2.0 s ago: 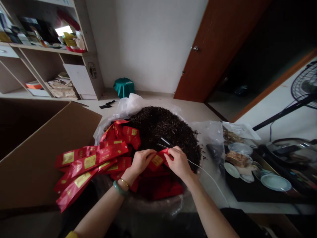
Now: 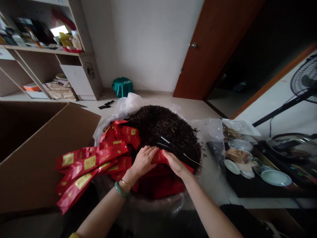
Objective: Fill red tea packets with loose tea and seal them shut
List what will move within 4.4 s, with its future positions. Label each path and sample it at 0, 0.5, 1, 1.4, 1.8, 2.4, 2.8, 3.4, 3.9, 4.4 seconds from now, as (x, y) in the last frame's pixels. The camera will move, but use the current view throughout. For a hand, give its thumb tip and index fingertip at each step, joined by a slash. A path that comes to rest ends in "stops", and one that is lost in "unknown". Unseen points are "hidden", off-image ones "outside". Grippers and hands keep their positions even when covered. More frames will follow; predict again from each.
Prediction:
red tea packet: (158, 157) (157, 155) (150, 146) (147, 145) (148, 145) (148, 147) (147, 145) (144, 148) (150, 148) (151, 150)
handful of loose tea leaves: hidden hidden hidden (156, 154) (166, 142) (155, 138) (150, 139) hidden hidden hidden
left hand: (155, 161)/(160, 148) (153, 158)/(156, 150) (151, 150)/(148, 143) (149, 148)/(145, 141) (149, 149)/(145, 142) (150, 150)/(146, 141) (151, 150)/(145, 142) (151, 151)/(143, 141) (154, 151)/(148, 143) (154, 150)/(152, 146)

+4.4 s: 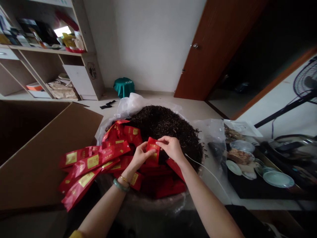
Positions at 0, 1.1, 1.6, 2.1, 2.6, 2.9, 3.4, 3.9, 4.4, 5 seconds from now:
handful of loose tea leaves: hidden hidden hidden hidden (166, 143) (159, 143) (156, 145) (156, 145) hidden hidden
left hand: (157, 150)/(154, 146) (158, 154)/(151, 138) (154, 152)/(151, 142) (153, 152)/(147, 137) (155, 152)/(154, 142) (155, 152)/(152, 143) (155, 152)/(153, 143) (155, 152)/(152, 143) (153, 151)/(149, 140) (155, 156)/(151, 147)
right hand: (156, 142)/(157, 142) (158, 142)/(157, 145) (159, 140)/(154, 139) (156, 161)/(153, 156) (163, 143)/(162, 141) (158, 145)/(154, 141) (158, 145)/(155, 146) (160, 141)/(156, 141) (151, 152)/(151, 149) (158, 142)/(162, 151)

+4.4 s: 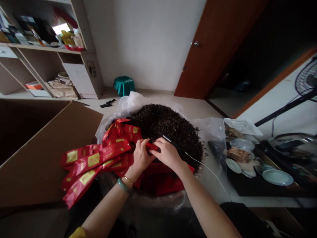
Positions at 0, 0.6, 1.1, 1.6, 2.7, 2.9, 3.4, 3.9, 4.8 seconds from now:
left hand: (153, 150)/(149, 139) (155, 154)/(151, 146) (157, 153)/(150, 146) (151, 144)/(151, 141) (148, 143)/(149, 143) (155, 148)/(151, 141) (159, 153)/(155, 146) (161, 156)/(158, 148) (159, 151)/(157, 148)
right hand: (151, 150)/(151, 148) (158, 141)/(162, 149) (155, 145)/(154, 141) (156, 146)/(153, 140) (154, 149)/(154, 149) (154, 149)/(153, 149) (161, 145)/(161, 146) (159, 146)/(159, 142) (169, 146)/(169, 139)

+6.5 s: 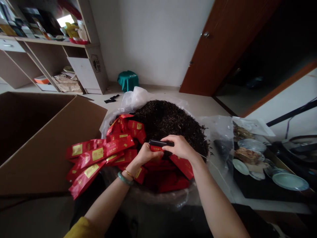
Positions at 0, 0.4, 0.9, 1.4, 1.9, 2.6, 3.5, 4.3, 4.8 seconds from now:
red tea packet: (156, 151) (157, 152) (153, 149) (154, 151) (130, 145) (90, 136) stops
red tea packet: (182, 167) (182, 167) (182, 167) (182, 167) (182, 167) (182, 163) (161, 139) (162, 142) (161, 144)
black handheld heat sealer: (161, 143) (162, 142) (170, 135) (176, 141) stops
left hand: (165, 153)/(163, 149) (163, 147)/(161, 145) (157, 141)/(155, 141) (154, 140)/(153, 145) (147, 136)/(149, 134) (160, 147)/(161, 140) (157, 142)/(157, 142) (157, 144)/(159, 144) (156, 142)/(157, 141)
right hand: (163, 147)/(159, 142) (164, 146)/(160, 140) (169, 140)/(168, 132) (155, 142)/(156, 143) (157, 131)/(156, 118) (180, 153)/(176, 155) (170, 136)/(170, 130) (168, 139)/(171, 147) (165, 145)/(168, 148)

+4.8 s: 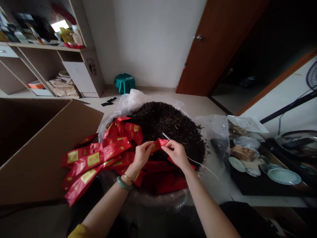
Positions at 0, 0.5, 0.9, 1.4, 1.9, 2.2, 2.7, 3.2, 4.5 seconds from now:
red tea packet: (158, 145) (160, 147) (162, 147) (162, 150) (160, 151) (159, 150) (157, 150) (152, 143) (151, 144)
left hand: (153, 143)/(155, 142) (152, 143)/(153, 142) (158, 150)/(156, 138) (158, 154)/(161, 144) (154, 153)/(160, 143) (156, 154)/(161, 143) (157, 153)/(159, 144) (154, 146)/(151, 138) (153, 147)/(149, 137)
right hand: (162, 146)/(165, 149) (163, 146)/(162, 144) (164, 146)/(161, 151) (159, 150)/(156, 152) (161, 145)/(157, 147) (161, 144)/(155, 147) (164, 142)/(157, 153) (149, 163)/(151, 148) (165, 143)/(163, 138)

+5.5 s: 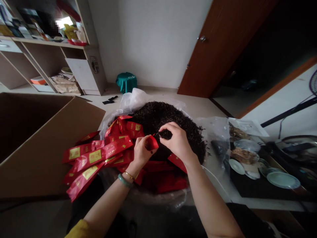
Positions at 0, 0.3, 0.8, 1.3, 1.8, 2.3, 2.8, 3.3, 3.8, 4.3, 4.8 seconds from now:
handful of loose tea leaves: (165, 134) (159, 139) (157, 138) (157, 137) hidden hidden hidden hidden hidden hidden hidden
handful of loose tea leaves: hidden hidden hidden hidden hidden hidden hidden hidden hidden (162, 133) (153, 136)
right hand: (162, 137)/(158, 134) (159, 142)/(153, 138) (157, 143)/(152, 136) (158, 141)/(152, 134) (155, 141)/(150, 136) (152, 142)/(149, 130) (153, 142)/(148, 129) (159, 150)/(156, 143) (153, 156)/(151, 147) (159, 136)/(157, 131) (155, 137)/(149, 131)

